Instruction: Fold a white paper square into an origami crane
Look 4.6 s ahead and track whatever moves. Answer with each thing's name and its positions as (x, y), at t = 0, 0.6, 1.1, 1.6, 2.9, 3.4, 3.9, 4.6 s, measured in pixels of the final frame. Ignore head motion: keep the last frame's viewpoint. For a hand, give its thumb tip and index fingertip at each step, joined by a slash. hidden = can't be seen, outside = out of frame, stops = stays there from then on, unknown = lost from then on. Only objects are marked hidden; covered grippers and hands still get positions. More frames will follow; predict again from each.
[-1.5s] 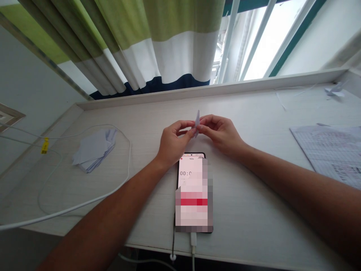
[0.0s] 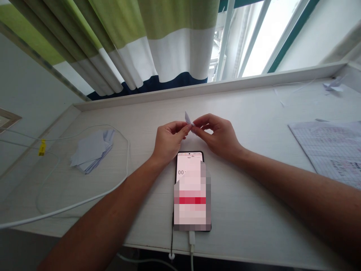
white folded origami paper: (189, 122) (189, 122) (191, 122) (190, 121) (194, 127) stops
right hand: (189, 127)/(193, 127) (190, 128)/(192, 127) (189, 128)/(194, 127) (191, 128)/(192, 126) (194, 126)/(195, 116) (192, 126)/(192, 125) (193, 128)/(190, 129) (191, 128)/(192, 122)

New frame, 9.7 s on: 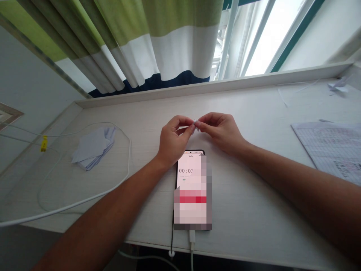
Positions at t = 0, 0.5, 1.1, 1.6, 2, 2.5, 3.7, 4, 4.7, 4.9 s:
left hand: (199, 125)/(193, 124) (194, 122)/(185, 116) (197, 125)/(188, 120) (198, 125)/(191, 120) (197, 124)/(190, 119) (196, 123)/(192, 121) (195, 126)/(193, 117) (195, 124)/(194, 116) (196, 123)/(189, 120) (194, 122)/(188, 123)
right hand: (193, 123)/(196, 125) (191, 126)/(194, 121) (192, 126)/(193, 129) (193, 124)/(198, 125) (195, 123)/(198, 119) (193, 124)/(195, 125) (199, 122)/(202, 118) (198, 123)/(200, 119) (196, 124)/(197, 121) (194, 126)/(196, 123)

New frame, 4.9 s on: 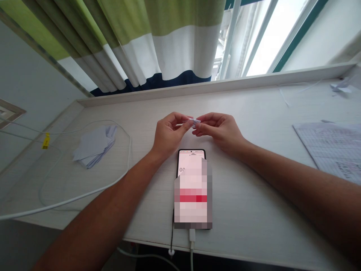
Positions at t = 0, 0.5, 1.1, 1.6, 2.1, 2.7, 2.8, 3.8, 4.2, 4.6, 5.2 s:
white folded origami paper: (195, 122) (193, 123) (192, 125) (193, 120) (194, 121) (194, 123) (194, 123) (198, 120) (199, 119) (197, 122) (203, 127)
left hand: (195, 121)/(189, 122) (194, 120)/(188, 120) (195, 121)/(188, 115) (198, 122)/(193, 111) (196, 121)/(196, 117) (197, 121)/(195, 118) (196, 122)/(195, 117) (199, 123)/(197, 119) (202, 130)/(197, 116) (200, 128)/(194, 117) (202, 132)/(202, 130)
right hand: (195, 125)/(197, 122) (192, 129)/(195, 120) (194, 125)/(199, 125) (195, 123)/(199, 120) (195, 126)/(197, 120) (196, 129)/(196, 130) (197, 129)/(197, 131) (194, 128)/(202, 121) (197, 125)/(202, 122) (201, 116)/(200, 124) (201, 116)/(202, 126)

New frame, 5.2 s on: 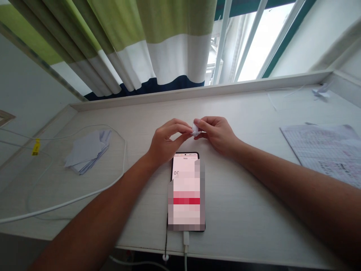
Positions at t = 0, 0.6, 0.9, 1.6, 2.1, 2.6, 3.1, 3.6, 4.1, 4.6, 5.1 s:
white folded origami paper: (195, 130) (187, 123) (187, 123) (188, 124) (189, 126) (190, 130) (191, 133) (193, 137) (189, 140) (191, 139) (193, 139)
left hand: (194, 136)/(194, 134) (191, 127)/(183, 124) (193, 129)/(181, 123) (190, 128)/(186, 125) (191, 128)/(188, 129) (189, 126)/(187, 124) (188, 129)/(189, 118) (188, 133)/(186, 130) (186, 135)/(180, 132) (190, 135)/(188, 133) (189, 138)/(188, 135)
right hand: (192, 120)/(195, 130) (190, 125)/(189, 125) (186, 129)/(187, 128) (187, 128)/(190, 129) (188, 127)/(192, 130) (190, 128)/(190, 129) (187, 134)/(190, 134) (189, 129)/(190, 137) (185, 142)/(189, 143) (186, 140)/(190, 140) (187, 139)/(189, 143)

